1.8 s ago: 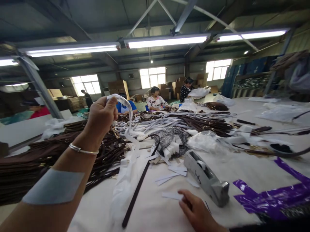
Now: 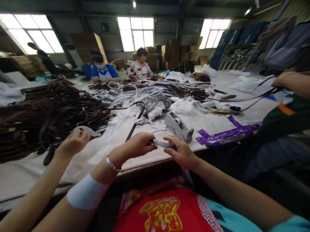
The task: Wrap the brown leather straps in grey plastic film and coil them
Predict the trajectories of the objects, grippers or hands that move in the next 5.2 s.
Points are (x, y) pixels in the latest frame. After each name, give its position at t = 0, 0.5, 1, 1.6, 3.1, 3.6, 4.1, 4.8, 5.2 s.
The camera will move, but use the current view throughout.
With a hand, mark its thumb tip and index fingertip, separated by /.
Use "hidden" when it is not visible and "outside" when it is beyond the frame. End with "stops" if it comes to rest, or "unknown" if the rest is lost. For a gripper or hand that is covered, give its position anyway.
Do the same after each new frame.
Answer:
brown clasp strap in grey film: (162, 144) (163, 148) (162, 148) (163, 150) (156, 125) (159, 129) (165, 160) (164, 184) (171, 181)
right hand: (164, 150)/(162, 140) (167, 152)/(165, 145) (167, 154)/(164, 146) (166, 157)/(165, 146) (225, 161)/(229, 164) (231, 163)/(230, 165) (201, 149)/(195, 146) (167, 178)/(169, 184) (183, 181)/(183, 181)

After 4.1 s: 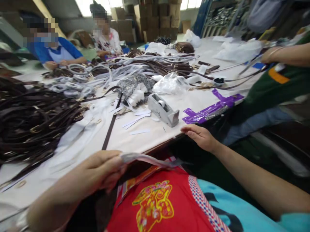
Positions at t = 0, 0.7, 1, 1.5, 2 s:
brown clasp strap in grey film: (145, 159) (151, 178) (158, 172) (153, 170) (143, 165)
left hand: (121, 162)/(119, 179) (152, 179)/(146, 195) (151, 177)/(146, 191) (152, 171)/(150, 180) (134, 176)/(140, 182)
right hand: (187, 132)/(181, 129) (153, 171)/(157, 176) (171, 167)/(172, 166) (157, 172)/(149, 163) (153, 155)/(148, 156)

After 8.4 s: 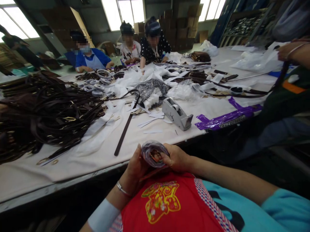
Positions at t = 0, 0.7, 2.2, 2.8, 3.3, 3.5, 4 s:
brown clasp strap in grey film: (155, 154) (162, 173) (135, 165) (131, 152) (146, 149) (143, 149) (154, 182)
small white paper strip: (153, 132) (153, 132) (148, 127) (144, 149) (140, 144) (144, 148) (155, 184)
left hand: (143, 143)/(156, 154) (161, 175)/(166, 173) (133, 168)/(140, 164) (126, 149)/(131, 152) (143, 146)/(147, 145) (141, 146)/(144, 148) (157, 181)/(159, 182)
right hand: (161, 155)/(160, 154) (167, 178)/(164, 169) (154, 130)/(154, 132) (150, 148)/(153, 151) (146, 145)/(149, 149) (148, 156)/(147, 152) (156, 175)/(154, 177)

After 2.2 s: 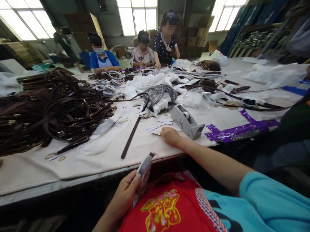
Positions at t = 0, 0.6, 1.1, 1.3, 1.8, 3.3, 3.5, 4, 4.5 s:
brown clasp strap in grey film: (144, 172) (141, 157) (156, 156) (154, 156) (164, 193) (168, 188) (167, 188) (166, 188) (163, 180)
small white paper strip: (157, 132) (155, 156) (152, 151) (156, 155) (167, 196) (169, 189) (168, 189) (167, 188) (162, 180)
left hand: (143, 175)/(149, 171) (137, 154)/(141, 157) (155, 152)/(157, 152) (153, 152)/(154, 155) (168, 193)/(168, 193) (172, 191)/(171, 200) (172, 191)/(171, 199) (169, 189)/(170, 195) (167, 181)/(164, 190)
right hand: (162, 136)/(163, 138) (161, 156)/(164, 159) (157, 152)/(159, 156) (160, 164)/(157, 159) (165, 185)/(164, 187) (169, 184)/(167, 189) (168, 184)/(167, 189) (168, 186)/(169, 187) (167, 183)/(165, 181)

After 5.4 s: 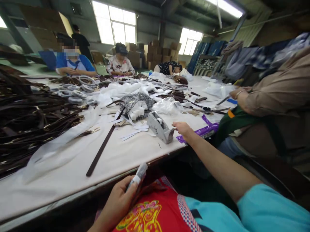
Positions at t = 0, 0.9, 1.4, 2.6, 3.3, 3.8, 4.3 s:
brown clasp strap in grey film: (138, 177) (139, 176) (133, 166) (134, 166) (134, 168) (137, 171) (135, 172)
small white paper strip: (136, 180) (138, 177) (133, 168) (135, 166) (134, 169) (133, 169) (130, 167)
left hand: (140, 182)/(142, 185) (142, 178)/(145, 175) (134, 172)/(137, 175) (136, 173)/(138, 176) (136, 173)/(139, 170) (133, 171)/(138, 171) (131, 169)/(135, 166)
right hand: (173, 123)/(172, 125) (174, 135)/(174, 137) (139, 170)/(138, 174) (134, 167)/(142, 171) (137, 172)/(138, 173) (138, 174)/(139, 179) (141, 169)/(140, 172)

